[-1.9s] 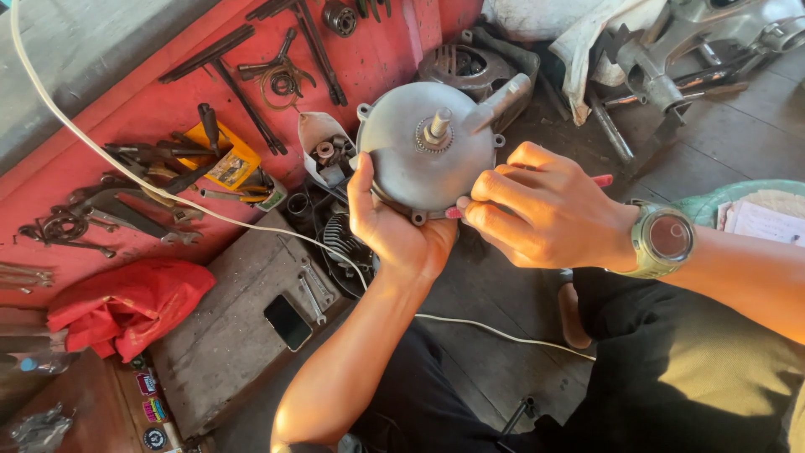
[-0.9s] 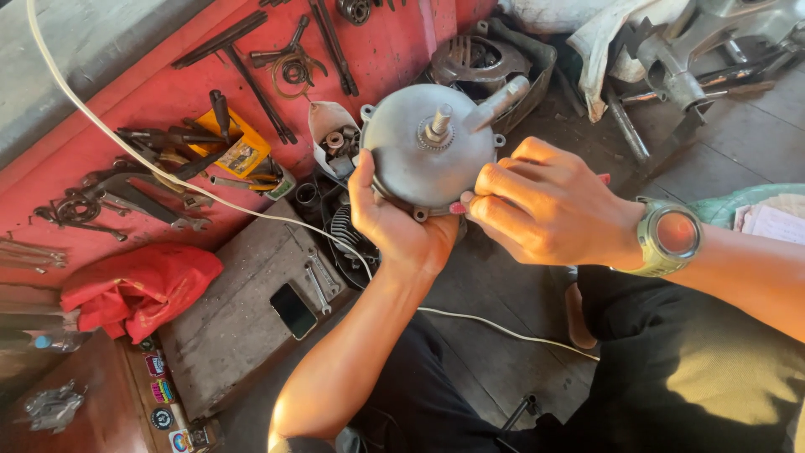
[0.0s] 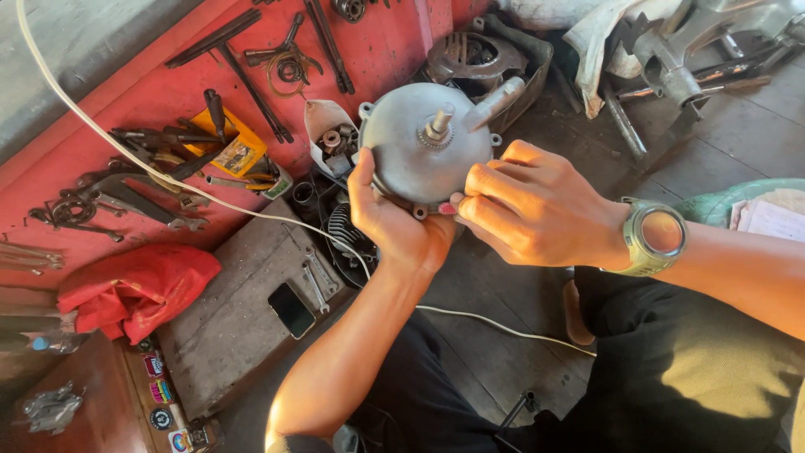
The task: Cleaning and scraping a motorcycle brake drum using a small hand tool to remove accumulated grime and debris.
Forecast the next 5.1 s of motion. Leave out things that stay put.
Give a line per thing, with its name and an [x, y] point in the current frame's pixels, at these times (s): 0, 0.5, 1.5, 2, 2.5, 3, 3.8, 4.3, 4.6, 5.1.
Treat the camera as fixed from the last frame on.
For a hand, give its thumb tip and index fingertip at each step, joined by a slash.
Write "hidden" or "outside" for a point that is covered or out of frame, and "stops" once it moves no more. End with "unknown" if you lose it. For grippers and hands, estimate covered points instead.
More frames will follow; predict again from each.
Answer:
round grey metal brake drum with shaft: [426, 146] [420, 146] [422, 141] [412, 138] [412, 140] [417, 145] [419, 146] stops
red-handled small brush: [519, 199] [515, 201] [549, 168] [559, 139] [543, 161] [553, 147] [576, 145] [593, 92] [622, 65] [621, 48]
left hand: [363, 151]/[414, 130] [361, 153]/[411, 136] [355, 154]/[393, 121] [335, 154]/[367, 121] [338, 157]/[364, 120] [344, 163]/[365, 125] [348, 162]/[376, 123] [353, 163]/[378, 127] [353, 163]/[375, 131] [347, 168]/[365, 152]
right hand: [458, 199]/[491, 214] [455, 201]/[480, 213] [477, 172]/[501, 172] [511, 142]/[520, 134] [477, 166]/[499, 165] [483, 152]/[503, 156] [486, 160]/[493, 166] [506, 135]/[501, 143] [516, 119]/[509, 130] [577, 81]/[528, 94]

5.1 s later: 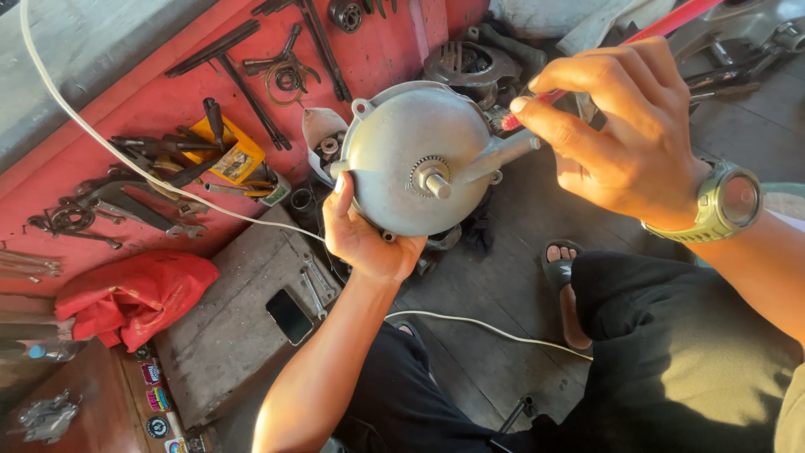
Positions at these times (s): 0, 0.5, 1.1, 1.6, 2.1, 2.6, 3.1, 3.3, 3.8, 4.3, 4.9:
round grey metal brake drum with shaft: [418, 159] [416, 171] [416, 176] [416, 174] [417, 175] [416, 174] [418, 178] [423, 178] [418, 177] [427, 181] [430, 188]
red-handled small brush: [606, 60] [567, 82] [546, 90] [529, 95] [522, 100] [514, 103] [559, 64] [567, 61] [523, 107] [544, 82] [544, 90]
left hand: [343, 177]/[361, 161] [348, 186]/[362, 175] [347, 188]/[376, 155] [347, 181]/[374, 167] [347, 181]/[375, 166] [347, 181]/[372, 172] [349, 184]/[375, 170] [353, 186]/[367, 186] [345, 184]/[365, 178] [336, 185]/[392, 150] [343, 188]/[409, 180]
right hand: [565, 92]/[518, 104] [535, 122]/[499, 140] [493, 172]/[483, 173] [468, 185]/[481, 180] [467, 193]/[479, 184] [466, 200]/[477, 194] [526, 118]/[505, 128] [527, 105]/[512, 119] [483, 190]/[476, 187] [511, 148]/[492, 151] [506, 152]/[492, 154]

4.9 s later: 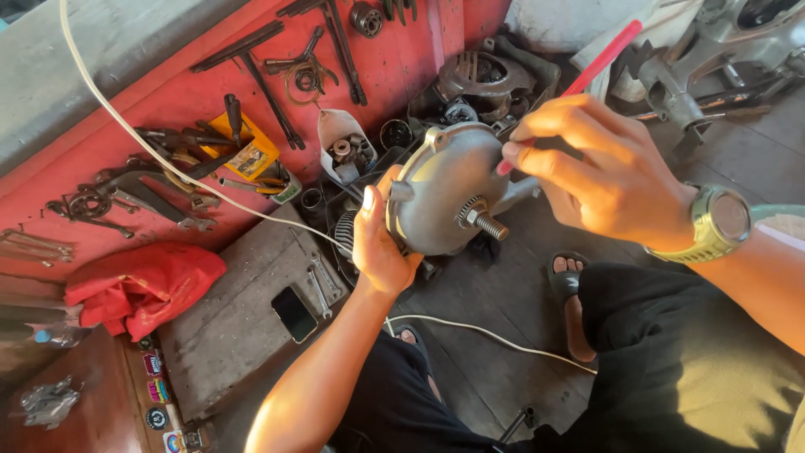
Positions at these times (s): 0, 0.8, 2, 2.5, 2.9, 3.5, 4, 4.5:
red-handled small brush: [569, 97] [565, 102] [566, 114] [562, 127] [552, 142] [558, 130] [556, 124] [524, 155]
left hand: [365, 184]/[428, 180] [367, 182]/[430, 179] [379, 186]/[429, 154] [381, 186]/[431, 152] [377, 185]/[426, 149] [368, 189]/[423, 152] [392, 194]/[420, 193] [423, 189]/[434, 213]
right hand: [527, 156]/[513, 157] [534, 153]/[510, 157] [535, 154]/[506, 159] [522, 173]/[503, 173] [514, 180]/[496, 182] [514, 169]/[504, 172] [509, 157]/[500, 157] [490, 174]/[484, 170]

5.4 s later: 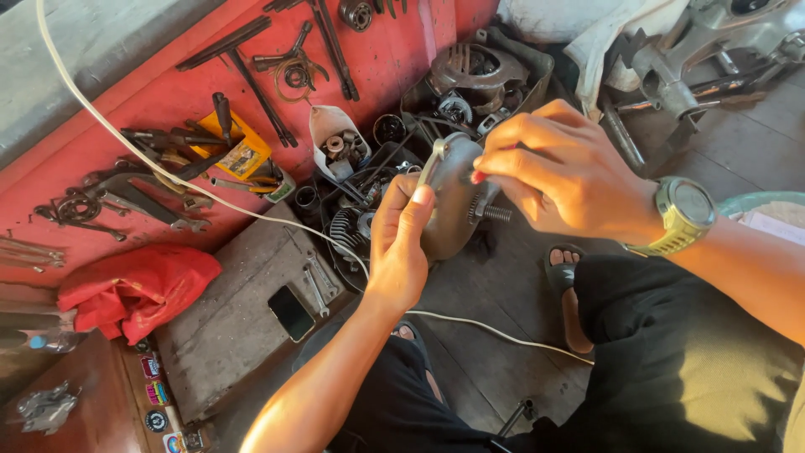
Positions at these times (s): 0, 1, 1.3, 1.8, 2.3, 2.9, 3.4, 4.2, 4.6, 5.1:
red-handled small brush: [522, 150] [525, 144] [528, 134] [522, 156] [522, 150] [521, 137] [518, 125] [524, 124] [525, 127] [523, 135]
left hand: [421, 188]/[426, 212] [419, 191]/[421, 218] [443, 203]/[426, 220] [452, 214]/[427, 227] [453, 222]/[427, 231] [456, 228]/[432, 235] stops
right hand: [482, 168]/[483, 170] [485, 160]/[485, 160] [486, 158]/[486, 156] [485, 175]/[485, 172] [486, 175]/[486, 172] [497, 162]/[493, 165] [501, 148]/[506, 158] [502, 139]/[505, 147] [498, 143]/[504, 149] [497, 157]/[491, 161]

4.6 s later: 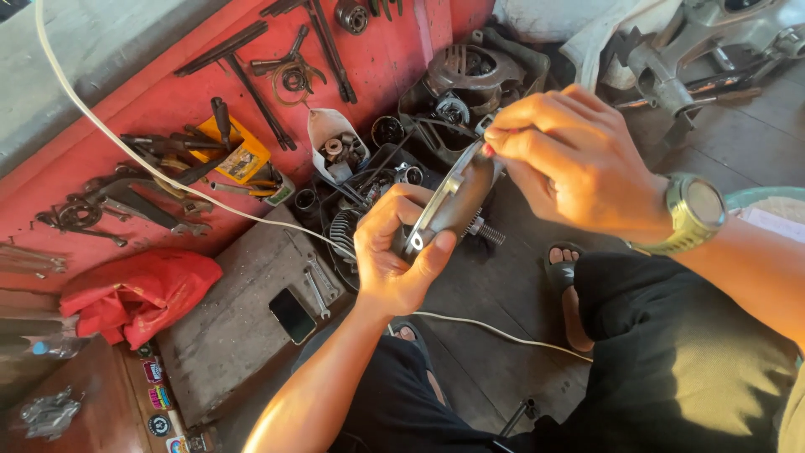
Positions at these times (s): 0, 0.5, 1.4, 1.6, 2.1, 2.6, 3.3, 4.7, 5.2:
round grey metal brake drum with shaft: [458, 198] [453, 200] [440, 193] [440, 193] [433, 192] [427, 191] [419, 194] [444, 198] [440, 199]
red-handled small brush: [518, 126] [516, 134] [513, 165] [524, 150] [520, 175] [523, 160] [536, 173] [542, 163] [560, 144]
left hand: [448, 232]/[426, 240] [449, 231]/[425, 238] [447, 217]/[428, 220] [452, 217]/[431, 220] [456, 219]/[431, 217] [459, 219]/[437, 219] [454, 232]/[452, 226] [465, 223]/[441, 217] [458, 219]/[431, 216]
right hand: [492, 143]/[498, 148] [491, 157]/[485, 161] [465, 181]/[470, 182] [472, 180]/[461, 174] [462, 191]/[466, 192] [470, 176]/[473, 170] [486, 186]/[494, 179] [483, 179]/[487, 170] [475, 157]/[498, 154]

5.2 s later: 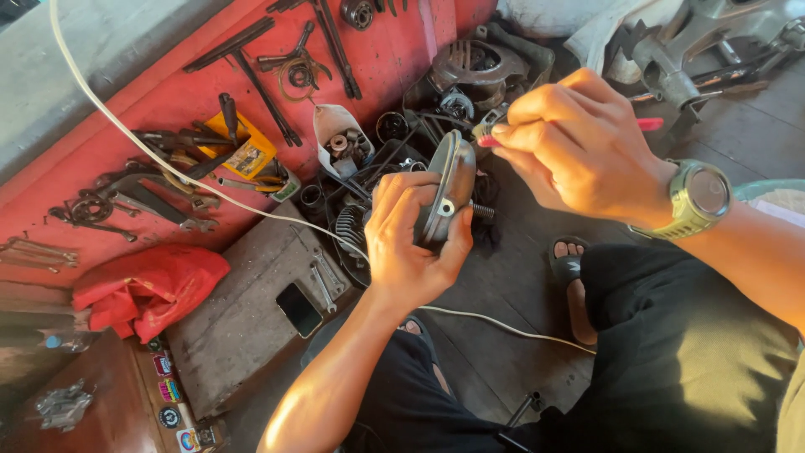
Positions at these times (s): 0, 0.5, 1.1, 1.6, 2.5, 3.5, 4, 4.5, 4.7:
round grey metal brake drum with shaft: [449, 189] [444, 194] [452, 195] [445, 197] [447, 201] [453, 203] [454, 195] [451, 195] [453, 205]
red-handled small brush: [569, 132] [536, 154] [538, 147] [538, 127] [532, 134] [535, 131] [548, 123] [545, 124] [532, 139]
left hand: [467, 208]/[440, 205] [461, 205]/[444, 204] [457, 206]/[444, 205] [450, 212]/[437, 209] [419, 206]/[427, 200] [431, 215]/[429, 216] [427, 213]/[426, 218] [427, 216]/[424, 220] [437, 220]/[430, 224]
right hand: [484, 146]/[507, 143] [476, 166]/[485, 154] [484, 155]/[485, 144] [486, 136]/[489, 131] [486, 147]/[483, 137] [494, 147]/[477, 137] [499, 137]/[504, 141] [499, 137]/[499, 140] [489, 152]/[490, 152]

